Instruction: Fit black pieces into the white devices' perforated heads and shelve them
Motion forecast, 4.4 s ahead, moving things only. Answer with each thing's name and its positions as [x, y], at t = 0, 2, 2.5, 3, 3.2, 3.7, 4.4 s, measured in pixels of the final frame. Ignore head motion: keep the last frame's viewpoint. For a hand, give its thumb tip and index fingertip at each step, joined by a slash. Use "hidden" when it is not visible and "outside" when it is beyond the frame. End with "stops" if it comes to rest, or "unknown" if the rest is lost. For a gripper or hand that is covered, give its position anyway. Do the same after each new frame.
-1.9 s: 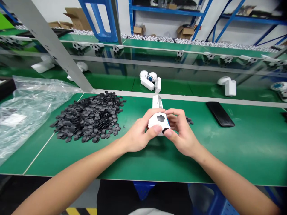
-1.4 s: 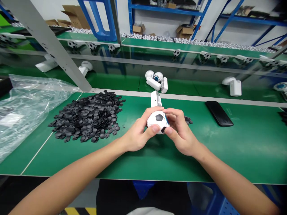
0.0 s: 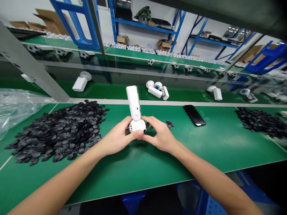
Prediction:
white device with round head: [135, 113] [150, 122] [147, 104] [141, 96] [138, 92] [132, 83] [132, 83]
white device with round head: [82, 82] [82, 82] [82, 82] [82, 82] [82, 82] [152, 79] [137, 121]
left hand: [143, 130]/[143, 116] [149, 143]/[143, 127] [150, 122]/[143, 113] unknown
right hand: [137, 139]/[138, 118] [141, 136]/[140, 134] [148, 120]/[150, 127] [170, 118]/[170, 118] [166, 123]/[173, 123] [166, 122]/[171, 125] [168, 122]/[170, 124]

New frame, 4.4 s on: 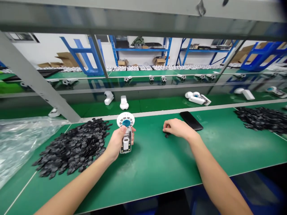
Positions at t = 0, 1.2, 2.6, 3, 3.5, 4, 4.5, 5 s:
white device with round head: [126, 131] [141, 148] [142, 150] [140, 150] [140, 133] [141, 133] [141, 134] [140, 135]
left hand: [124, 125]/[134, 131] [141, 133]/[136, 130] [142, 136]/[140, 130] [137, 131]/[139, 131] [137, 138]/[133, 123] [144, 146]/[135, 123] [146, 145]/[138, 126] [145, 147]/[137, 128]
right hand: [165, 130]/[166, 132] [139, 137]/[141, 139] [161, 127]/[166, 129] [163, 127]/[169, 130] [141, 139]/[144, 141] [136, 140]/[145, 144] [137, 141]/[137, 125] [137, 143]/[136, 127]

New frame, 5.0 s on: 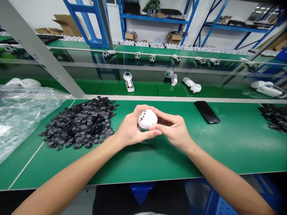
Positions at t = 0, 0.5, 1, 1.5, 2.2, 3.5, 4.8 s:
white device with round head: [148, 120] [143, 116] [141, 112] [137, 110] [136, 109] [144, 114] [146, 116]
small black piece: [150, 122] [148, 122] [142, 119] hidden hidden hidden hidden
left hand: [159, 134]/[151, 111] [154, 124]/[145, 110] [150, 125]/[143, 100] [144, 113]/[138, 101] [141, 110]/[137, 101] [151, 126]/[147, 109] [156, 128]/[149, 113]
right hand: [150, 128]/[151, 110] [175, 122]/[174, 122] [179, 127]/[179, 126] [176, 127]/[175, 128] [159, 124]/[158, 124] [155, 121]/[156, 122] [152, 122]/[149, 111]

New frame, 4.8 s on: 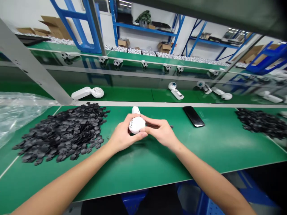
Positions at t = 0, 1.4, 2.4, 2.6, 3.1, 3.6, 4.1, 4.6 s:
white device with round head: [137, 122] [127, 112] [132, 115] [132, 116] [134, 113] [135, 114] [139, 117] [130, 111]
small black piece: hidden hidden [154, 122] [154, 118] [146, 130] [145, 134] hidden hidden
left hand: [146, 133]/[140, 119] [135, 123]/[129, 114] [139, 128]/[135, 113] [140, 129]/[137, 116] [143, 135]/[143, 122] [150, 141]/[146, 126] [149, 144]/[147, 133] [137, 126]/[139, 119]
right hand: [142, 128]/[139, 118] [154, 122]/[150, 124] [155, 122]/[152, 123] [155, 118]/[154, 120] [146, 129]/[148, 132] [141, 137]/[150, 138] [141, 141]/[149, 140] [153, 124]/[150, 122]

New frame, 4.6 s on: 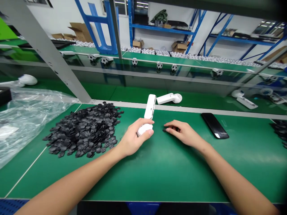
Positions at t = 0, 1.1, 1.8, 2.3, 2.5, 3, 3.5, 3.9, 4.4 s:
white device with round head: [148, 116] [160, 123] [166, 131] [165, 132] [165, 130] [151, 114] [147, 91] [149, 95] [149, 95]
small black piece: [165, 129] [158, 138] hidden hidden hidden hidden hidden hidden hidden
left hand: [153, 131]/[154, 124] [158, 141]/[155, 125] [165, 148]/[158, 132] [165, 149]/[159, 134] [165, 148]/[159, 133] [155, 132]/[151, 119] [151, 98]/[147, 90] [130, 148]/[132, 133] [106, 168]/[105, 161]
right hand: [167, 130]/[164, 127] [159, 137]/[160, 138] [154, 144]/[153, 140] [154, 146]/[153, 138] [154, 143]/[152, 138] [163, 128]/[155, 130] [161, 138]/[157, 140] [158, 142]/[153, 138] [92, 126]/[94, 116]

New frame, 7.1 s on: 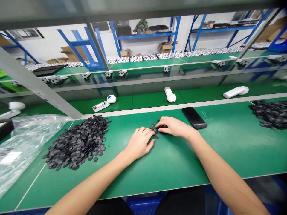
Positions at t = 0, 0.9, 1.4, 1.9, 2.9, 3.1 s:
white device with round head: [104, 104] [104, 104] [123, 101] [129, 100] [136, 134] [135, 137]
left hand: [154, 140]/[155, 135] [151, 133]/[151, 134] [127, 102]/[123, 96] [131, 110]/[126, 100] [124, 129]/[127, 125] [122, 125]/[129, 132]
right hand: [159, 130]/[156, 128] [159, 127]/[157, 129] [170, 117]/[169, 118] [157, 125]/[154, 127] [151, 125]/[153, 126] [151, 125]/[151, 124]

